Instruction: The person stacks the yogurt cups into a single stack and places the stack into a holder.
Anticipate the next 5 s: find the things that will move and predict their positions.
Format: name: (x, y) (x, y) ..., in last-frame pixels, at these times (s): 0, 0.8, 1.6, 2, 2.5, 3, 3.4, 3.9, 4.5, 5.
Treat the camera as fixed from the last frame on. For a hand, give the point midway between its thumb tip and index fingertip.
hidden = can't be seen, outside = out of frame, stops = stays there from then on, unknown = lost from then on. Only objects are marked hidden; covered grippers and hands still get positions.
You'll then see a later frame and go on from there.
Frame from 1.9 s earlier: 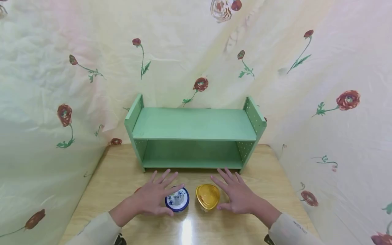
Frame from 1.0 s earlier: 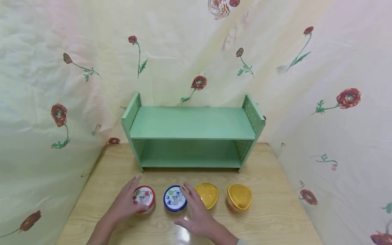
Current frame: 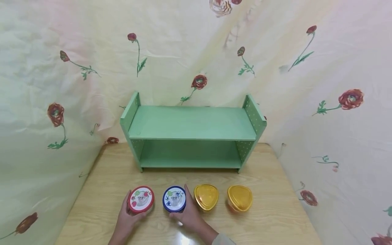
red-lidded yogurt cup: (141, 200) (142, 199) (143, 200) (143, 200) (143, 201) (142, 201) (141, 201) (140, 202) (138, 207) (135, 211)
blue-lidded yogurt cup: (175, 199) (175, 198) (174, 199) (174, 199) (175, 196) (171, 193) (165, 189) (161, 187) (148, 187) (141, 189)
right hand: (185, 199) (184, 200) (182, 200) (181, 200) (182, 197) (179, 195) (173, 191) (168, 188) (155, 187) (147, 189)

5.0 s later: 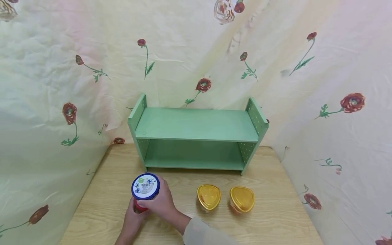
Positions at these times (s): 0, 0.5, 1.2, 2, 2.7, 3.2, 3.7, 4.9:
right hand: (152, 187) (150, 188) (150, 188) (159, 190) (208, 189) (215, 193) (217, 195) (216, 197)

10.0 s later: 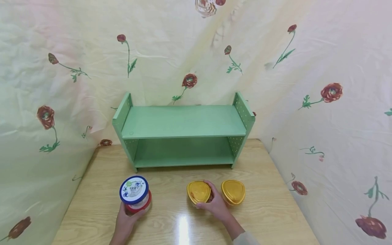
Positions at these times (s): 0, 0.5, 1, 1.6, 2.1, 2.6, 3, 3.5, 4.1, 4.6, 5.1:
yellow-lidded triangular yogurt cup: (199, 193) (197, 188) (192, 184) (185, 179) (172, 176) (150, 174) (138, 175) (130, 177) (130, 178) stops
right hand: (207, 192) (204, 187) (200, 183) (192, 178) (179, 174) (157, 172) (144, 172) (134, 174) (135, 175) (144, 172) (187, 170)

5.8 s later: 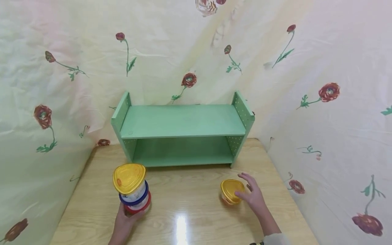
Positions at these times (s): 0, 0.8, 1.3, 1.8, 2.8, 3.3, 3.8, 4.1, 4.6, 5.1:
yellow-lidded triangular yogurt cup: (232, 191) (232, 191) (232, 191) (232, 190) (227, 188) (214, 185) (203, 179) (202, 174) (197, 164) (195, 153)
right hand: (242, 183) (241, 190) (241, 190) (241, 189) (235, 187) (221, 184) (211, 179) (208, 172) (203, 162) (201, 150)

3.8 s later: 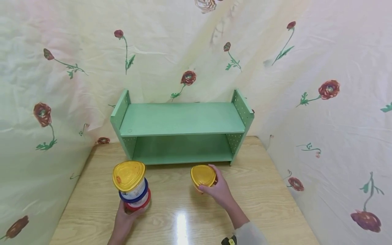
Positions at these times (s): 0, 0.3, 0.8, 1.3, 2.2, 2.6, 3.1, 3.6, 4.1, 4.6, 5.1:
yellow-lidded triangular yogurt cup: (203, 177) (201, 172) (197, 162) (194, 151) (158, 143) (132, 147) (122, 155) stops
right hand: (210, 176) (208, 170) (203, 160) (201, 148) (162, 139) (136, 142) (124, 150) (127, 150) (190, 125) (258, 119) (254, 120)

